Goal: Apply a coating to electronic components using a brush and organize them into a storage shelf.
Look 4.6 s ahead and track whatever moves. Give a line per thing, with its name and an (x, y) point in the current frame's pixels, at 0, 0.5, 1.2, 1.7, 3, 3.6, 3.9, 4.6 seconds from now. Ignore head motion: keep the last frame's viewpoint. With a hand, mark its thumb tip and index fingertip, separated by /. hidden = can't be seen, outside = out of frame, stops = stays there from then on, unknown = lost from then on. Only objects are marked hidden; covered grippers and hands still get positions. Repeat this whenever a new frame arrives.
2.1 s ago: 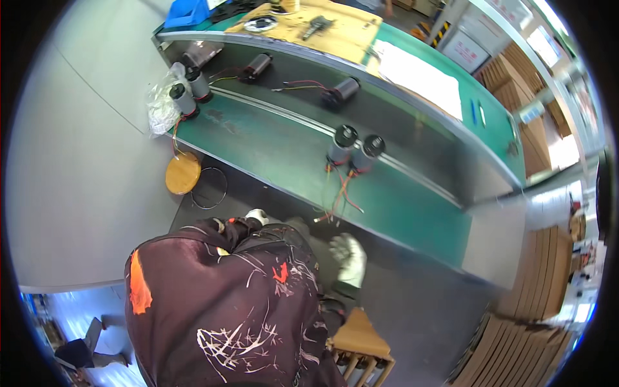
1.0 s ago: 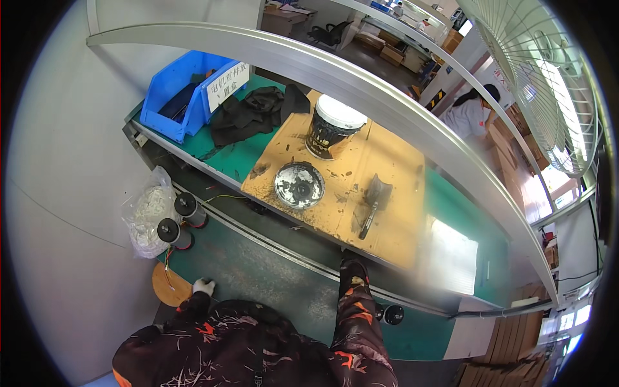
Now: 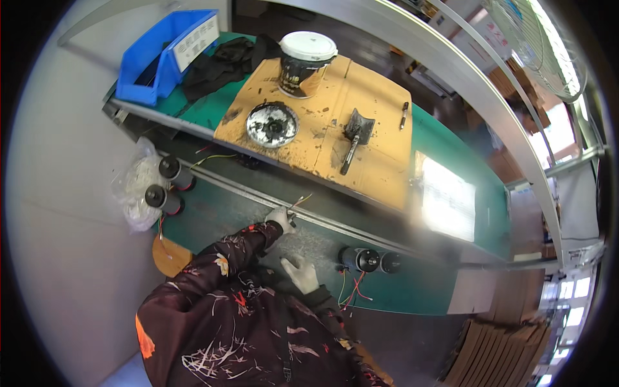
black-handled brush: (350, 154) (350, 154) (325, 105) (301, 110) (286, 233) (287, 234) (285, 233) (369, 145)
gray cylindrical motor with wires: (289, 219) (267, 238) (262, 236) stops
left hand: (295, 230)/(286, 216) (275, 239)/(264, 215) (210, 253)/(212, 254) (215, 291)/(210, 296) (214, 291)/(212, 300) unknown
right hand: (283, 261)/(286, 261) (345, 194)/(348, 180) (325, 99)/(330, 101) (295, 106)/(302, 106) (282, 230)/(285, 229) (281, 231)/(284, 230) (280, 232)/(284, 230) (378, 139)/(367, 136)

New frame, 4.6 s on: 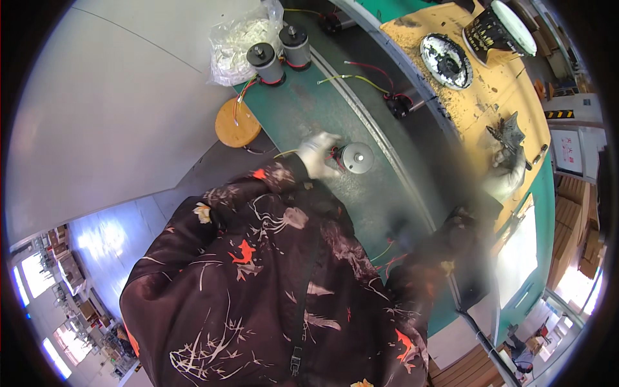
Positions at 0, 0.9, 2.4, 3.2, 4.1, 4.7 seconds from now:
black-handled brush: (507, 147) (494, 153) (496, 151) (500, 93) (397, 144) (391, 156)
gray cylindrical motor with wires: (355, 158) (317, 67) (310, 70) stops
gray cylindrical motor with wires: (403, 104) (403, 104) (371, 139) (354, 144) stops
left hand: (332, 170)/(331, 138) (323, 77)/(309, 50) (368, 158)/(367, 140) (336, 161)/(342, 132) (319, 161)/(316, 155) (304, 169)/(299, 167)
right hand: (517, 149)/(509, 137) (517, 155)/(512, 142) (517, 164)/(511, 153) (512, 94)/(508, 93) (402, 135)/(408, 138) (394, 150)/(397, 154)

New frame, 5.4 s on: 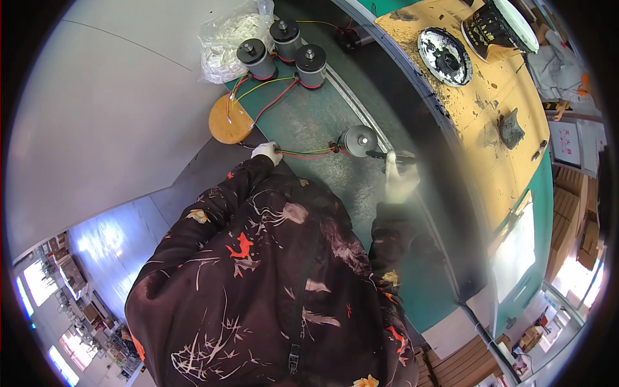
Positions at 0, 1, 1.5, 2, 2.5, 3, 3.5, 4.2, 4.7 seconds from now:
black-handled brush: (391, 157) (398, 190) (494, 143) (500, 154) (505, 154) (506, 157) (505, 151) (481, 70) (396, 137)
gray cylindrical motor with wires: (358, 141) (298, 87) (286, 80) stops
gray cylindrical motor with wires: (354, 37) (354, 37) (354, 37) (360, 48) (377, 79) (362, 135) (363, 136) (355, 140) (355, 140)
left hand: (281, 156)/(276, 151) (311, 101)/(295, 75) (305, 125)/(292, 106) (356, 67)/(353, 54) (363, 109)/(363, 109) (367, 156)/(364, 125) (364, 157)/(378, 130) (274, 166)/(268, 161) (257, 188)/(252, 190)
right hand: (392, 152)/(395, 154) (422, 192)/(418, 192) (512, 147)/(510, 142) (519, 165)/(513, 155) (526, 163)/(521, 149) (524, 167)/(519, 154) (523, 166)/(518, 152) (483, 64)/(484, 69) (398, 130)/(403, 134)

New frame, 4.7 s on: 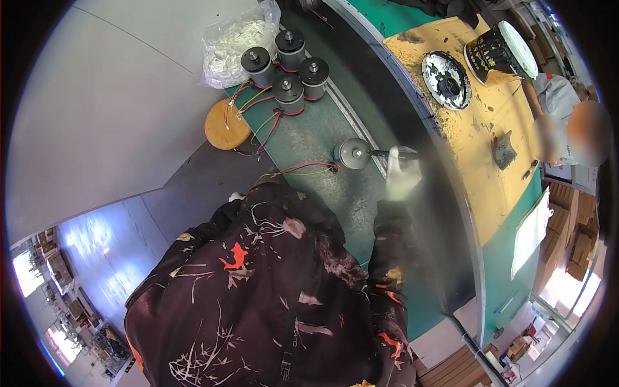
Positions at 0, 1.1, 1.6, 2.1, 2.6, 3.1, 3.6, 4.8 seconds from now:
black-handled brush: (392, 154) (390, 153) (391, 157) (486, 106) (377, 133) (374, 141) (370, 140) (467, 183)
right hand: (394, 147)/(399, 151) (391, 148)/(396, 152) (394, 151)/(399, 154) (488, 95)/(489, 101) (370, 127)/(374, 130) (368, 134)/(371, 136) (362, 134)/(366, 136) (471, 171)/(490, 168)

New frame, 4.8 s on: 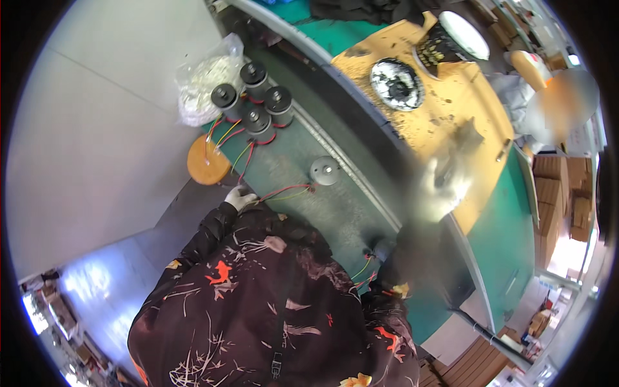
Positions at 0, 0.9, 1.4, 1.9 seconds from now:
black-handled brush: (443, 174) (446, 153) hidden hidden
gray cylindrical motor with wires: (258, 125) (262, 126) (257, 137) (279, 211)
gray cylindrical motor with wires: (325, 171) (312, 181) (277, 318) (178, 307)
left hand: (252, 196)/(247, 192) (255, 111)/(269, 120) (284, 96)/(284, 103) (291, 187)/(287, 189)
right hand: (436, 160)/(453, 152) (335, 186)/(331, 173) (279, 323)/(286, 316) (170, 309)/(190, 307)

